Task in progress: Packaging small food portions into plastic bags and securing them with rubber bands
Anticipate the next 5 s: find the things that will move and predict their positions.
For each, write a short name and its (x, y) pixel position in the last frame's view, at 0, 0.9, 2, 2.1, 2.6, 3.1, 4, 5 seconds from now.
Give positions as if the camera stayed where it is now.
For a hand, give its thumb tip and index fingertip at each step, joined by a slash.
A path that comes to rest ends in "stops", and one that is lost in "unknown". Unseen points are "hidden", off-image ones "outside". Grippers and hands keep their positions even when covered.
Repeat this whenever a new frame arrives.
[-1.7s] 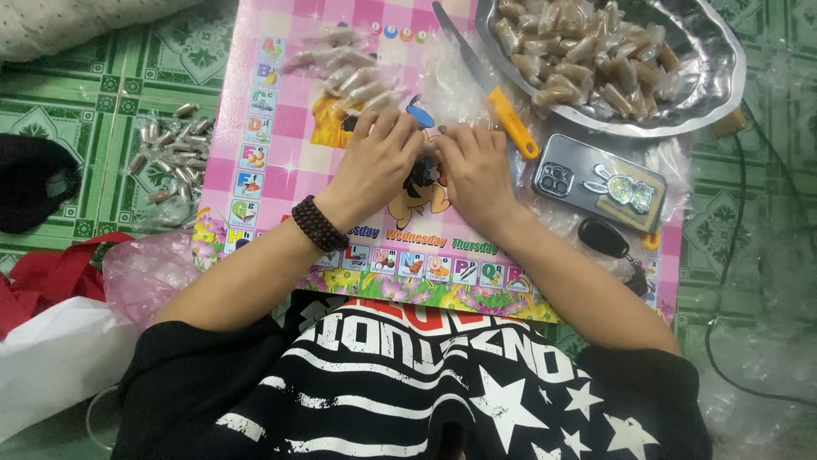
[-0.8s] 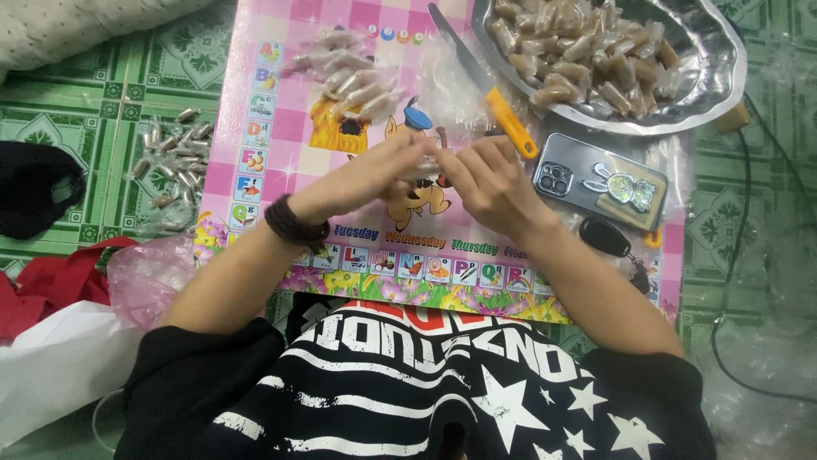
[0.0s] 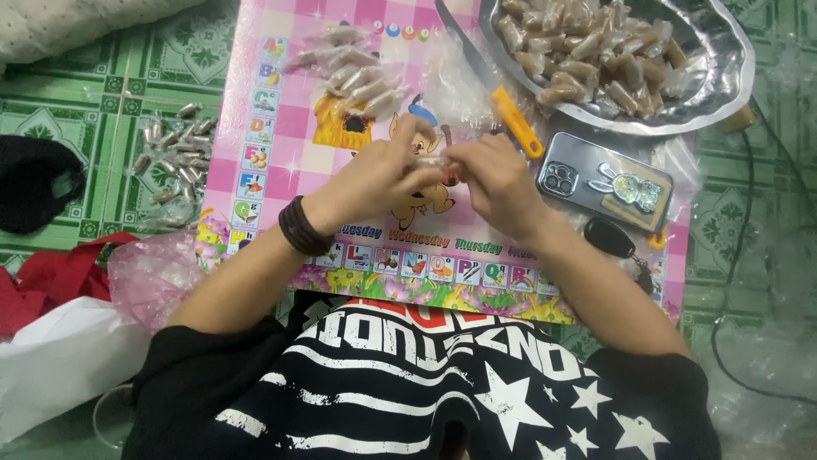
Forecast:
left hand: (444, 173)/(430, 142) (425, 181)/(447, 152) (422, 147)/(421, 191) (432, 156)/(455, 130) (419, 143)/(414, 193) (391, 120)/(389, 123) (459, 61)/(459, 68) (453, 49)/(460, 38)
right hand: (448, 160)/(437, 155) (458, 168)/(454, 192) (455, 161)/(440, 149) (454, 162)/(448, 153) (450, 175)/(436, 161) (457, 148)/(451, 144) (428, 194)/(427, 179) (425, 161)/(437, 113)

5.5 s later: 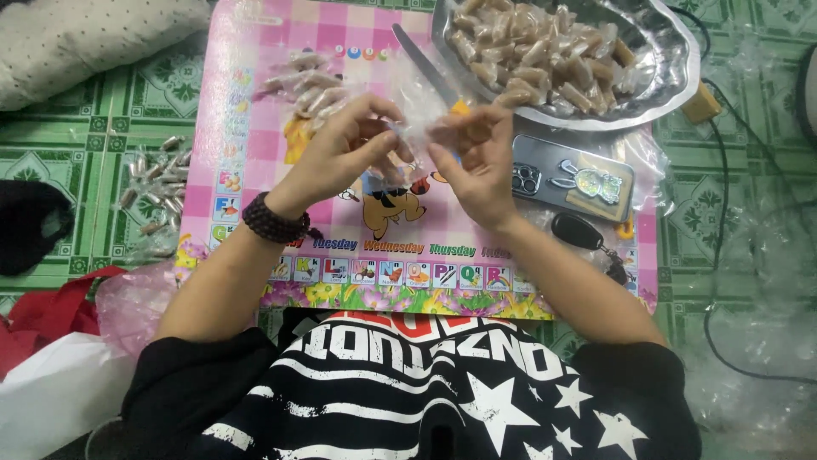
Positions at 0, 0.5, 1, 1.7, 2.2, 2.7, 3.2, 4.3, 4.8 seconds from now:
clear plastic wrapper sheet: (415, 135) (413, 150) (400, 167) (397, 170) (398, 171) (395, 173) (398, 161) (395, 158) (394, 153)
brown candy piece: hidden hidden hidden hidden (396, 185) (395, 184) (396, 169) (394, 161) (393, 154)
left hand: (392, 138)/(402, 120) (380, 162)/(395, 153) (483, 53)/(483, 55) (409, 132)/(399, 127) (377, 188)/(389, 184) (384, 199)/(386, 188) (382, 183)/(387, 180) (378, 167)/(385, 166) (378, 160)/(381, 158)
right hand: (432, 150)/(466, 118) (432, 157)/(422, 130) (411, 189)/(411, 129) (414, 192)/(403, 147) (414, 196)/(401, 150) (407, 187)/(399, 179) (403, 176)/(402, 173) (402, 175)/(396, 160) (398, 164)/(400, 158)

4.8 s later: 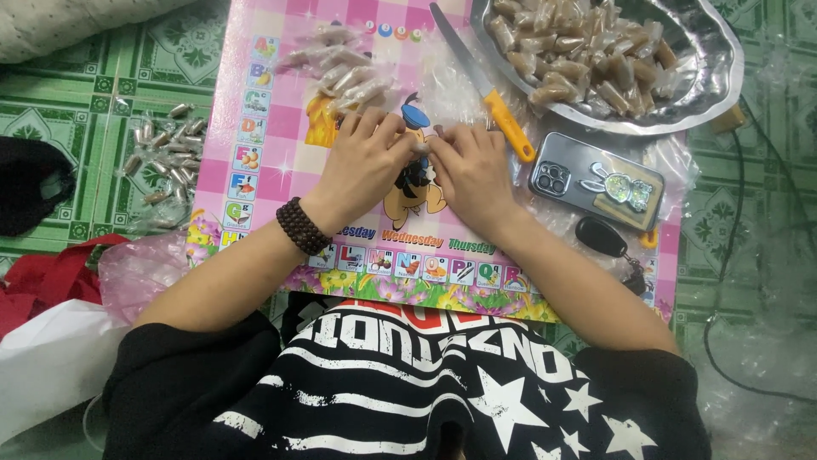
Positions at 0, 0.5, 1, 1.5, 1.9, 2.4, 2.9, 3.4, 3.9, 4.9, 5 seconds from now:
clear plastic wrapper sheet: (424, 138) (428, 164) (436, 178) (432, 178) (426, 176) (431, 177) (434, 179) (434, 170) (429, 164) hidden hidden
brown candy piece: (423, 139) (428, 164) (433, 178) (429, 178) (423, 176) (431, 177) (432, 179) (433, 170) (428, 164) (385, 114) (385, 114)
left hand: (407, 144)/(410, 142) (402, 153)/(421, 147) (424, 186)/(419, 169) (425, 198)/(437, 149) (422, 146)/(414, 205) (428, 169)/(409, 205) (436, 188)/(425, 175) (420, 178)/(437, 145) (410, 161)/(440, 156) (392, 107)/(387, 70) (402, 112)/(404, 81)
right hand: (427, 150)/(429, 144) (442, 178)/(432, 152) (450, 172)/(447, 200) (448, 166)/(439, 197) (434, 177)/(424, 161) (437, 188)/(433, 173) (445, 166)/(444, 196) (454, 161)/(448, 184) (439, 170)/(431, 155) (421, 205)/(416, 193) (421, 203)/(415, 192)

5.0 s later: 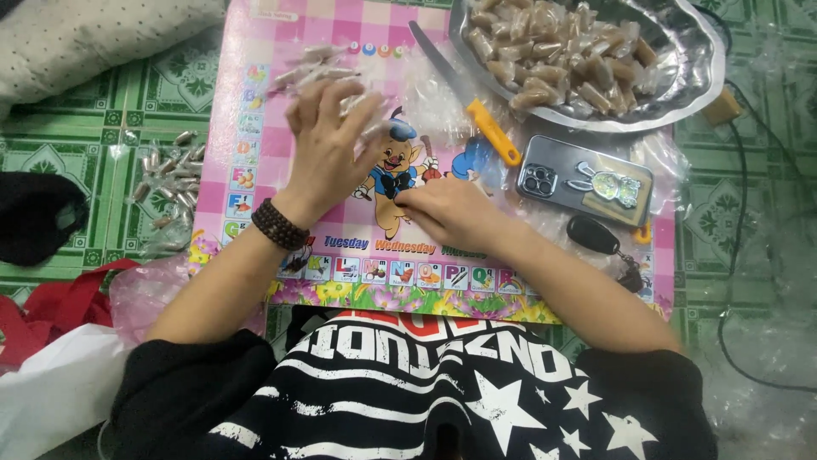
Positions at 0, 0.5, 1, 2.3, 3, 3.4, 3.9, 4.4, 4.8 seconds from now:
clear plastic wrapper sheet: hidden hidden (447, 74) (417, 163) (411, 163) stops
left hand: (383, 126)/(382, 97) (431, 99)/(432, 99) (435, 71)/(440, 64) (520, 98)/(500, 98) (404, 184)/(401, 172) (401, 188)/(401, 176) (402, 185)/(400, 178) (395, 177)/(411, 159) (397, 181)/(408, 170)
right hand: (408, 212)/(401, 201) (407, 189)/(407, 143) (409, 174)/(427, 122) (418, 184)/(428, 142) (416, 196)/(416, 152) (406, 214)/(405, 178) (413, 176)/(412, 176) (416, 165)/(411, 147) (411, 174)/(414, 160)

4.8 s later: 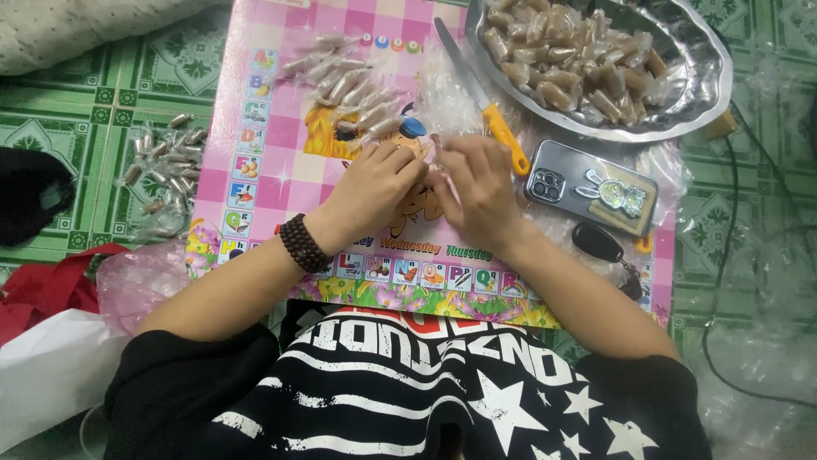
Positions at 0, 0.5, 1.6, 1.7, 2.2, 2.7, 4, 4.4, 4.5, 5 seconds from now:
clear plastic wrapper sheet: (428, 155) (428, 165) (428, 154) (428, 152) (428, 150) (427, 151) (424, 184) (431, 181) (441, 191) (429, 174)
brown candy piece: (425, 164) (427, 169) (426, 156) (426, 155) (428, 153) (425, 154) (422, 185) (430, 181) (440, 191) (429, 174)
left hand: (410, 176)/(422, 166) (415, 171)/(418, 167) (417, 162)/(411, 160) (417, 159)/(413, 157) (410, 157)/(414, 154) (409, 161)/(416, 149) (416, 160)/(413, 199) (435, 200)/(442, 163) (438, 199)/(430, 177) (408, 183)/(432, 145)
right hand: (428, 169)/(433, 156) (431, 183)/(429, 172) (434, 165)/(431, 159) (432, 164)/(431, 160) (433, 161)/(430, 157) (429, 163)/(430, 153) (435, 195)/(425, 165) (446, 180)/(442, 195) (453, 176)/(461, 207) (437, 177)/(431, 168)

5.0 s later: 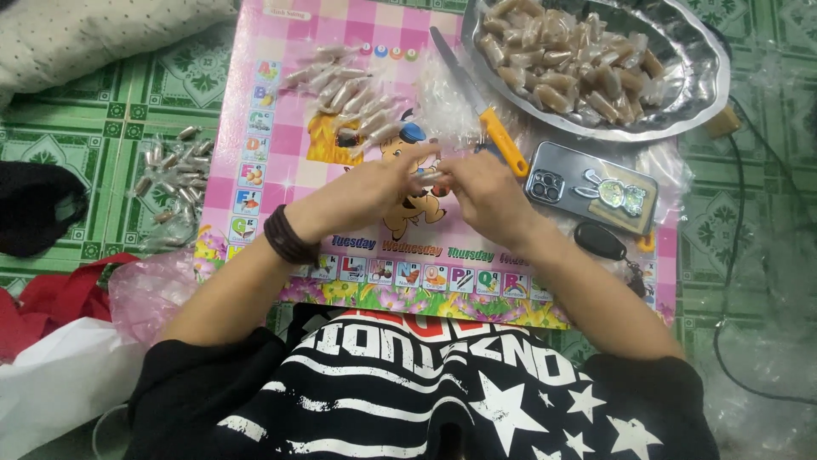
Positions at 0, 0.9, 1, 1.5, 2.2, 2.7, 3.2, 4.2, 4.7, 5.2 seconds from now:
clear plastic wrapper sheet: (430, 176) (439, 184) (436, 189) (415, 187) (433, 180) hidden hidden hidden hidden hidden
brown candy piece: (430, 176) (439, 184) (436, 189) (415, 187) (433, 180) hidden hidden hidden hidden hidden
left hand: (410, 185)/(432, 148) (423, 172)/(454, 157) (427, 173)/(457, 159) (406, 165)/(416, 189) (418, 174)/(436, 161) (361, 94)/(364, 74) (410, 238)/(423, 270) (427, 117)/(431, 98) (409, 92)/(429, 75) (441, 92)/(436, 93)
right hand: (439, 180)/(432, 171) (455, 171)/(462, 211) (450, 171)/(462, 223) (415, 197)/(415, 177) (456, 162)/(448, 192) (410, 225)/(405, 229) (402, 238)/(400, 209) (411, 228)/(406, 220) (423, 185)/(425, 161) (425, 186)/(431, 145)

